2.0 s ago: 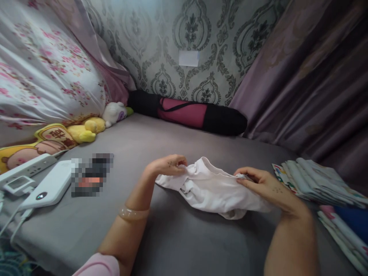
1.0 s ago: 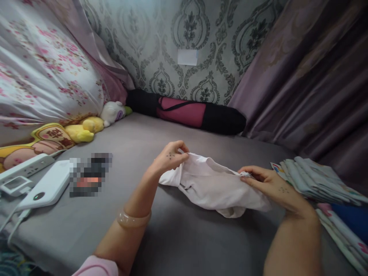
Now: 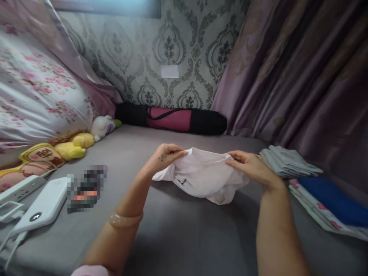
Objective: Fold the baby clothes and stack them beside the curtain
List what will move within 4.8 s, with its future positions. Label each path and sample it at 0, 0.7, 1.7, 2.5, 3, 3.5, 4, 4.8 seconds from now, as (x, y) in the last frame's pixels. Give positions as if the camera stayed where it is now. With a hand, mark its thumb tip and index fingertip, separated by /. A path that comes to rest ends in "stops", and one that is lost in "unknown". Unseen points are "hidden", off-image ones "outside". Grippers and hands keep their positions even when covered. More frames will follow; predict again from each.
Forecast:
white long-sleeved baby shirt: (206, 175) (216, 143) (189, 135) (199, 138) (201, 135) (204, 132) (227, 206) (196, 205)
left hand: (187, 153)/(186, 157) (180, 102)/(179, 106) (174, 94)/(170, 102) (181, 96)/(179, 104) (176, 96)/(176, 103) (168, 90)/(166, 88) (119, 75)/(132, 81) (179, 157)/(176, 159)
right hand: (226, 160)/(222, 157) (248, 91)/(247, 85) (233, 113)/(229, 113) (227, 118)/(226, 119) (230, 104)/(225, 109) (251, 98)/(248, 91) (341, 114)/(307, 95) (212, 163)/(211, 164)

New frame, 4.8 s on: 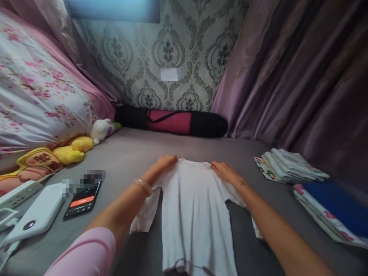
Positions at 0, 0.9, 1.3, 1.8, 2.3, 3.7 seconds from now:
white long-sleeved baby shirt: (195, 211) (195, 197) (194, 196) (194, 194) (194, 195) (192, 190)
left hand: (178, 160)/(175, 163) (184, 152)/(182, 153) (183, 151)/(180, 152) (178, 151)/(174, 147) (207, 165)/(209, 166) (224, 171)/(220, 171)
right hand: (212, 167)/(211, 167) (205, 156)/(205, 154) (205, 154)/(205, 154) (229, 157)/(226, 157) (245, 204)/(252, 208) (243, 169)/(240, 170)

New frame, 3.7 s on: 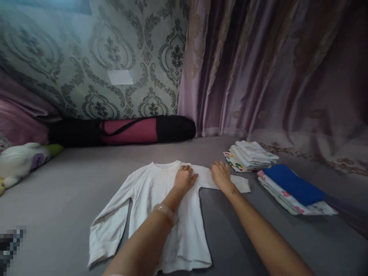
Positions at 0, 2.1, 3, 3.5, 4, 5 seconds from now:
left hand: (197, 174)/(193, 175) (114, 195)/(112, 195) (71, 203)/(83, 199) (56, 203)/(64, 197) (61, 191)/(64, 194) (111, 179)/(116, 175)

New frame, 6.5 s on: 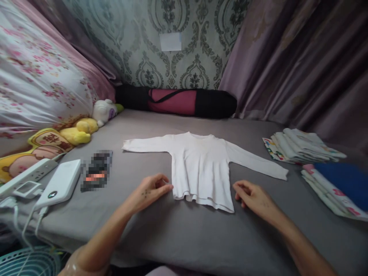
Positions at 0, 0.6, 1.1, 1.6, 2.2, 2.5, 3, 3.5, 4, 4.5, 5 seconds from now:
left hand: (172, 185)/(170, 185) (176, 188)/(178, 189) (169, 189)/(169, 181) (157, 191)/(164, 190) (172, 189)/(178, 188) (244, 223)/(240, 213) (244, 206)/(241, 209) (248, 214)/(242, 216) (250, 219)/(236, 192) (215, 206)/(217, 206) (168, 155)/(168, 157)
right hand: (233, 187)/(232, 189) (230, 205)/(226, 202) (230, 200)/(231, 197) (242, 204)/(233, 199) (242, 188)/(238, 191) (235, 163)/(228, 162) (233, 162)/(231, 163) (235, 161)/(231, 162) (211, 164)/(212, 154) (210, 165)/(212, 156) (155, 193)/(156, 189)

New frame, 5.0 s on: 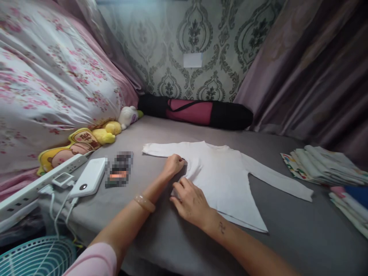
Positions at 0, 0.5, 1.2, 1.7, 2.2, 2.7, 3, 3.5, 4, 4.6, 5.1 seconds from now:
left hand: (184, 161)/(183, 164) (186, 159)/(185, 160) (185, 154)/(188, 153) (205, 171)/(204, 160) (189, 197)/(196, 172) (198, 178)/(197, 174) (219, 173)/(214, 161) (212, 200)/(213, 181) (209, 227)/(218, 209) (220, 192)/(213, 176) (219, 195)/(214, 180)
right hand: (174, 197)/(175, 193) (177, 193)/(175, 193) (184, 200)/(182, 207) (208, 170)/(206, 159) (214, 219)/(203, 198) (228, 203)/(217, 200) (224, 167)/(225, 158) (232, 206)/(225, 186) (245, 257)/(229, 223) (220, 154)/(224, 148) (220, 150)/(224, 145)

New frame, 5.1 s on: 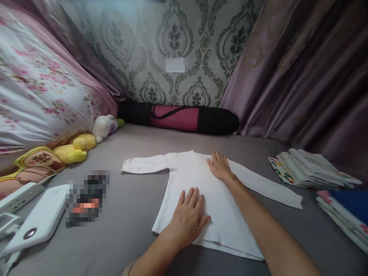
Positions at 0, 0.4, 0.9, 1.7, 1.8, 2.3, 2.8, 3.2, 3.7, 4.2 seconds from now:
white long-sleeved baby shirt: (204, 196) (204, 196) (204, 196) (204, 196) (204, 196) (204, 196) (204, 196) (206, 194) (214, 195) (213, 196)
left hand: (209, 217)/(204, 196) (207, 214)/(200, 195) (202, 209)/(191, 188) (199, 209)/(190, 190) (198, 207)/(191, 192) (256, 195)/(256, 188) (266, 201)/(263, 188) (254, 178)/(254, 177) (264, 187)/(254, 172) (267, 189)/(254, 172)
right hand: (208, 159)/(213, 152) (193, 156)/(196, 149) (182, 156)/(185, 149) (278, 178)/(275, 178) (278, 179)/(274, 179) (267, 178)/(264, 179) (269, 177)/(268, 178) (281, 186)/(283, 189) (290, 179)/(287, 176) (273, 167)/(268, 164)

